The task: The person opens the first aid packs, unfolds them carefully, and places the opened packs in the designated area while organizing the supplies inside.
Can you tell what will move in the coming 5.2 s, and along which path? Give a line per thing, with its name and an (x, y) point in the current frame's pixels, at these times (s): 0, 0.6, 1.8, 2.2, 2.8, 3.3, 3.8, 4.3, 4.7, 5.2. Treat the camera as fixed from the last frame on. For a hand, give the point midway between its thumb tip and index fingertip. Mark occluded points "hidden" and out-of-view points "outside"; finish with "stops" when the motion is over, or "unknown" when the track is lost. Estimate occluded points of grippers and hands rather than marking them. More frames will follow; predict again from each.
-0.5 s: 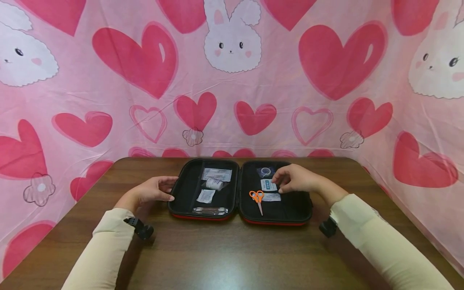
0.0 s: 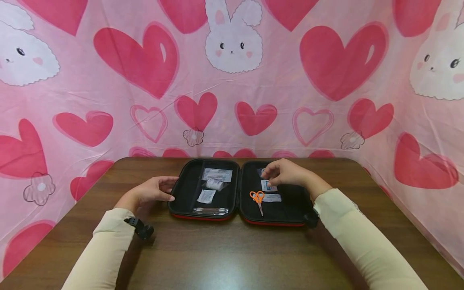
orange-handled scissors: (258, 201) (258, 201) (260, 202) (261, 201) (266, 200) (270, 196) (277, 193) (286, 194) (295, 195) (303, 200)
right hand: (266, 183) (258, 188) (261, 196) (263, 194) (268, 190) (274, 187) (284, 186) (294, 188) (304, 189) (311, 194)

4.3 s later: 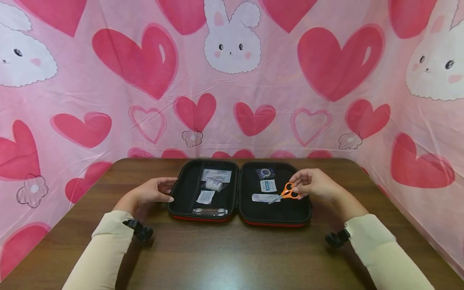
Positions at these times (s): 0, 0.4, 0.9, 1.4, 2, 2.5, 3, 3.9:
orange-handled scissors: (285, 194) (294, 195) (302, 200) (293, 203) (279, 210) (271, 211) stops
right hand: (293, 188) (303, 189) (310, 194) (302, 199) (288, 210) (283, 210) (285, 206) (302, 198)

